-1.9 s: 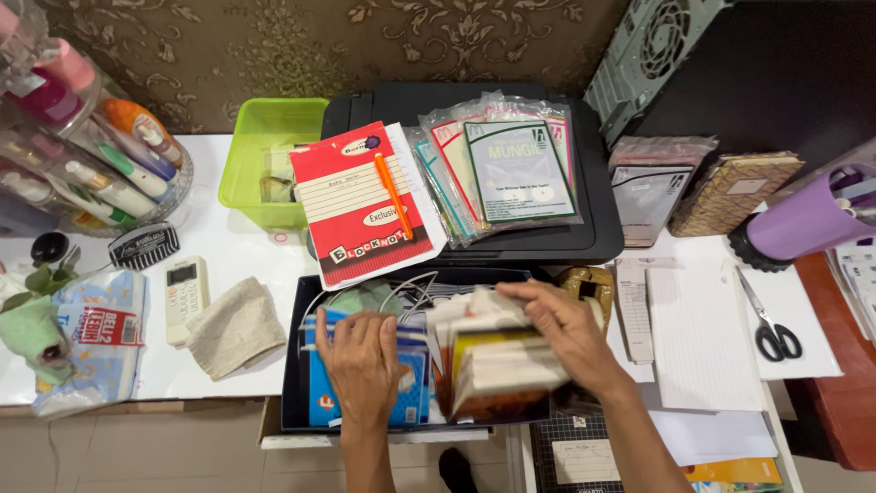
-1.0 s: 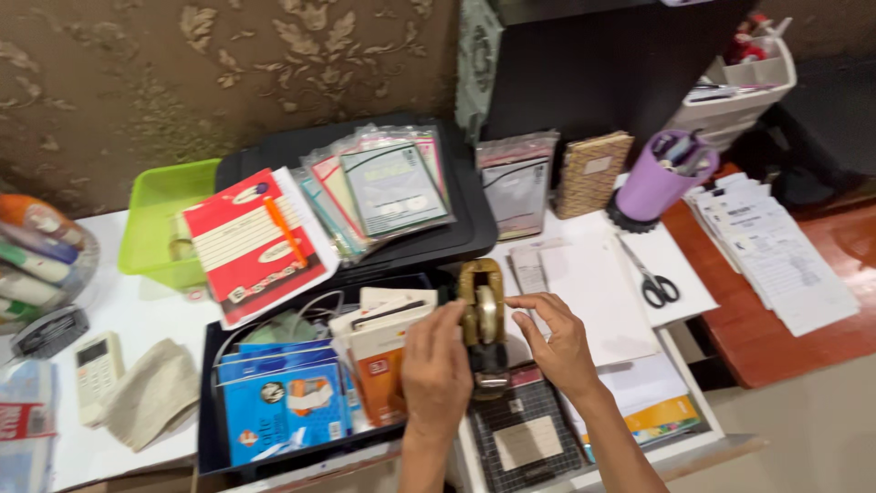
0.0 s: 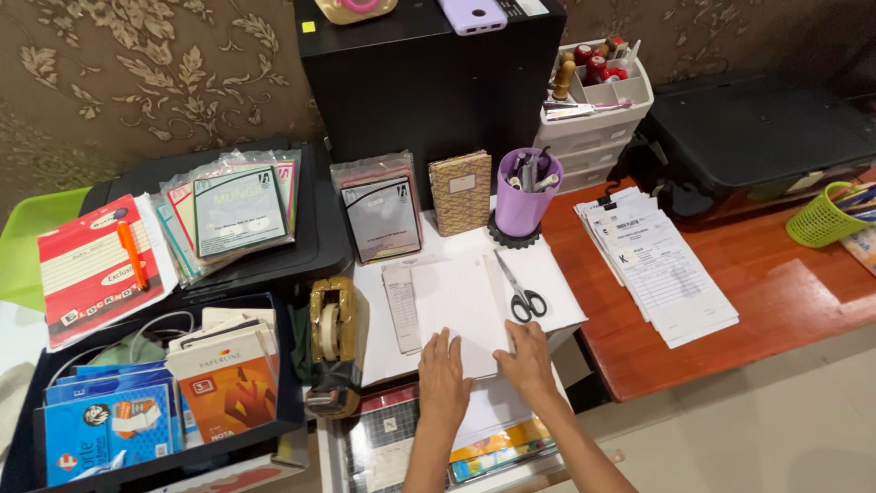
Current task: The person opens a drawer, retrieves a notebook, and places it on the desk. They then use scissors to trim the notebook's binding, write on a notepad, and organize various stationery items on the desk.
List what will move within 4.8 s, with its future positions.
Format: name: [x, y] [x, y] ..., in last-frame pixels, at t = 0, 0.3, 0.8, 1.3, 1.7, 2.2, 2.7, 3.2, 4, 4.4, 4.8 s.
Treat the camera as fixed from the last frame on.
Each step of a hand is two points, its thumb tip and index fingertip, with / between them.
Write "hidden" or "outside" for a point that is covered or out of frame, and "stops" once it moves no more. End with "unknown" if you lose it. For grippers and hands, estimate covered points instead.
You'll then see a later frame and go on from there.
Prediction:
black-handled scissors: [519, 292] [519, 292] [519, 292] [521, 287] [519, 292] [519, 292] [524, 289] [438, 395] [418, 439] [410, 426] [406, 422]
white coverless notebook: [457, 315] [459, 312] [460, 311] [464, 315] [463, 319] [465, 316] [446, 321] [436, 324] stops
left hand: [471, 383]/[456, 338] [470, 380]/[461, 341] [467, 379]/[460, 344] [452, 354]/[446, 352] [441, 364]/[454, 310] [433, 363]/[436, 324] [378, 362]/[386, 341] [375, 374]/[378, 353] [376, 383]/[367, 352] stops
right hand: [496, 354]/[509, 323] [497, 355]/[509, 322] [497, 352]/[507, 327] [524, 310]/[535, 298] [529, 314]/[540, 304] [532, 311]/[540, 303] [525, 313]/[540, 307] [431, 428]/[424, 428] [411, 467]/[413, 483] [404, 452]/[409, 465] [400, 449]/[408, 465]

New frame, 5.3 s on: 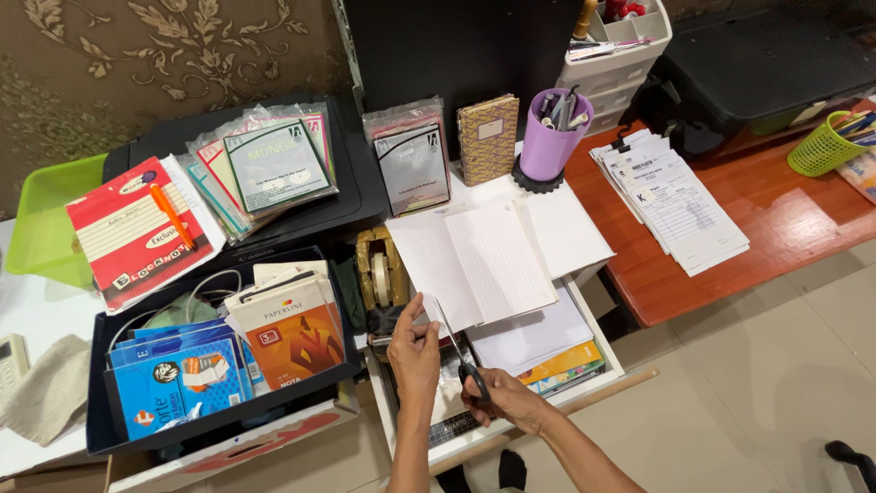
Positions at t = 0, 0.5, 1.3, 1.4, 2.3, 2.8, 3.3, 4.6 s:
black-handled scissors: [461, 359] [462, 360] [463, 347] [461, 345] [458, 344] [461, 334] [455, 326] [445, 309]
left hand: [436, 325]/[418, 296] [437, 326]/[419, 297] [431, 312]/[423, 287] [431, 312]/[422, 286] [425, 304]/[417, 279] [430, 301]/[418, 273] [429, 300]/[416, 272] [425, 291]/[412, 265]
right hand: [467, 378]/[471, 397] [465, 381]/[473, 401] [466, 363]/[468, 386] [465, 360]/[467, 383] [462, 367]/[472, 382] [464, 346]/[469, 370] [460, 340]/[467, 367] [457, 323]/[459, 351]

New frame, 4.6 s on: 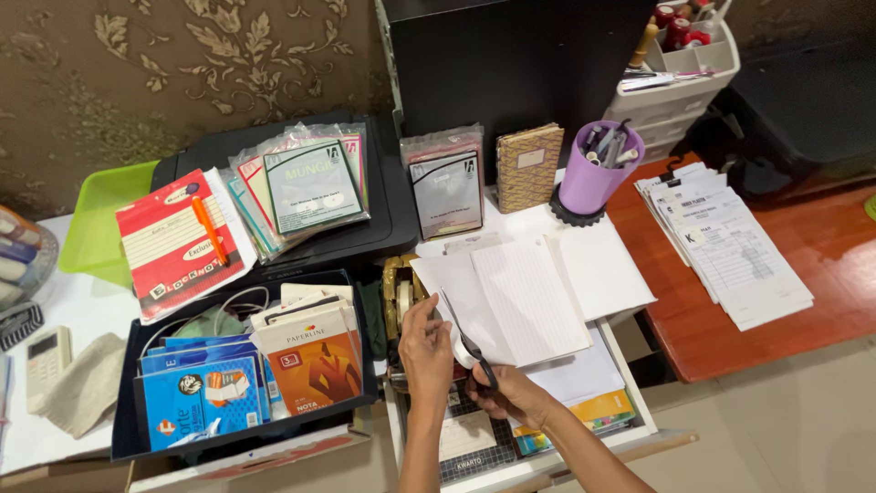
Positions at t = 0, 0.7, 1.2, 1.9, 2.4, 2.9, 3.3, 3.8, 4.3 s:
black-handled scissors: [467, 342] [523, 401] [510, 367] [484, 341] [479, 334] [477, 336] [479, 336] [474, 326] [469, 324]
left hand: [448, 324]/[436, 295] [447, 321]/[436, 291] [447, 319]/[435, 291] [457, 318]/[443, 291] [457, 320]/[441, 293] [454, 320]/[440, 292] [451, 310]/[433, 284] [447, 301]/[431, 277] [444, 300]/[429, 275]
right hand: [479, 360]/[478, 389] [546, 407]/[551, 444] [534, 361]/[536, 409] [496, 334]/[503, 366] [491, 334]/[502, 371] [488, 337]/[503, 366] [487, 345]/[498, 371] [485, 332]/[499, 359] [482, 329]/[490, 358]

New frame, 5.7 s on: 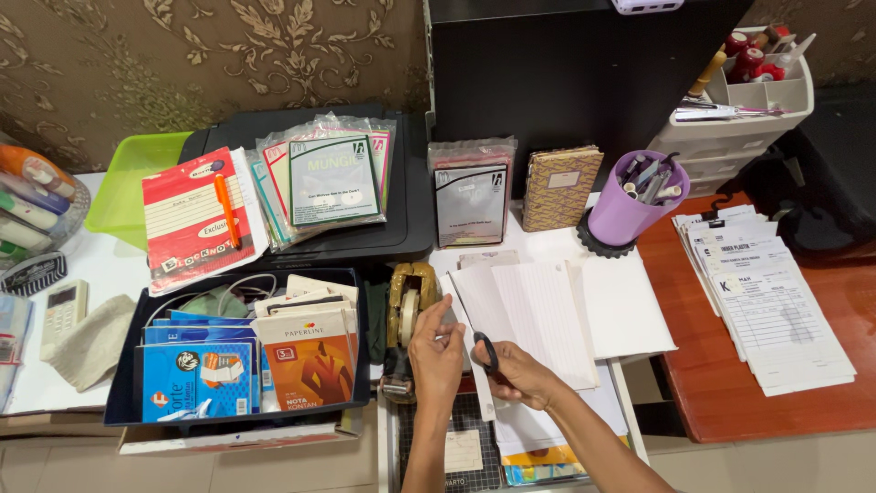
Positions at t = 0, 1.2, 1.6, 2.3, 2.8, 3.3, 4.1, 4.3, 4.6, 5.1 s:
black-handled scissors: [475, 333] [627, 329] [635, 337] [630, 317] [639, 320] stops
white coverless notebook: [531, 325] [544, 318] [544, 318] [560, 329] [554, 340] [558, 364] outside outside outside outside
thin white paper strip: [468, 349] [584, 337] [617, 327] hidden hidden hidden [637, 366] stops
left hand: [461, 326]/[449, 295] [579, 318]/[587, 300] [604, 311]/[612, 293] [530, 337]/[513, 300] [516, 331]/[492, 314] [514, 348]/[502, 326] outside/[488, 479] [493, 486]/[478, 458] [450, 474]/[434, 436] [418, 466]/[409, 427]
right hand: [483, 338]/[495, 367] [614, 355]/[641, 364] [636, 357]/[657, 363] [631, 335]/[651, 324] [575, 357]/[588, 327] [576, 351]/[588, 331] [555, 487]/[556, 474] [557, 485]/[557, 460] [523, 458]/[519, 426] [482, 435]/[487, 398]

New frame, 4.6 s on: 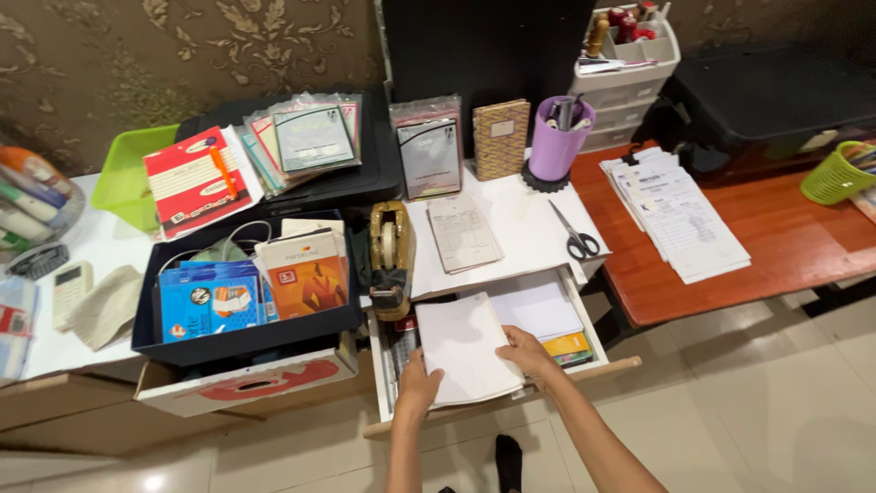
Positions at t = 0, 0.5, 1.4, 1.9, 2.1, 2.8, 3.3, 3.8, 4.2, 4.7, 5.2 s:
white coverless notebook: [467, 348] [430, 346] [442, 305] stops
gold and black tape dispenser: [390, 260] [390, 260] [390, 260] [390, 260] [390, 260] [390, 260] [390, 260] [394, 258] [405, 259] [402, 251] [408, 246]
white drawer with wooden front: [489, 345] [489, 345] [494, 345] [496, 340] [495, 338] [490, 315] [480, 307] [480, 307] [480, 307] [480, 307] [465, 312]
left hand: [440, 372]/[423, 349] [413, 380]/[402, 350] [541, 407]/[541, 333] [534, 387]/[556, 315] [533, 384]/[552, 311] [512, 321]/[509, 279] [428, 307]/[372, 309] [413, 292]/[374, 288] [428, 296]/[389, 289] [431, 293]/[390, 294] [525, 317]/[501, 267]
right hand: [499, 352]/[493, 333] [464, 347]/[465, 318] [575, 273]/[583, 261] [537, 279]/[534, 258] [531, 278]/[527, 258] [519, 281]/[510, 264] [479, 270]/[473, 252] [444, 260]/[437, 241] [453, 258]/[446, 234] [458, 258]/[454, 239] [557, 266]/[573, 248]

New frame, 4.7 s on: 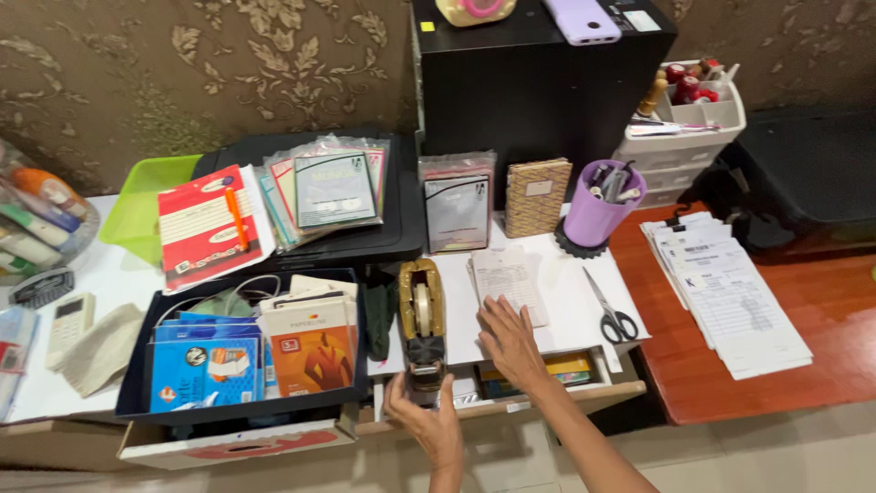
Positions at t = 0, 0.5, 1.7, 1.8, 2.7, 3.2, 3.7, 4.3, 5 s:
thin white paper strip: [609, 352] hidden [569, 311] [573, 314] [508, 332] [523, 307] [473, 318] [394, 360] [375, 329]
left hand: [451, 378]/[405, 376] [556, 415]/[533, 355] [543, 367]/[531, 344] [544, 367]/[533, 344] [531, 340]/[533, 329] [525, 337]/[536, 336] [452, 360]/[459, 367] [358, 389]/[358, 392] [331, 346]/[330, 349]
right hand: [484, 336]/[481, 312] [597, 358]/[617, 340] [620, 338]/[622, 338] [621, 338]/[623, 337] [598, 344]/[599, 330] [577, 332]/[581, 313] [503, 321]/[486, 315] [402, 351]/[404, 345] [387, 316]/[384, 317]

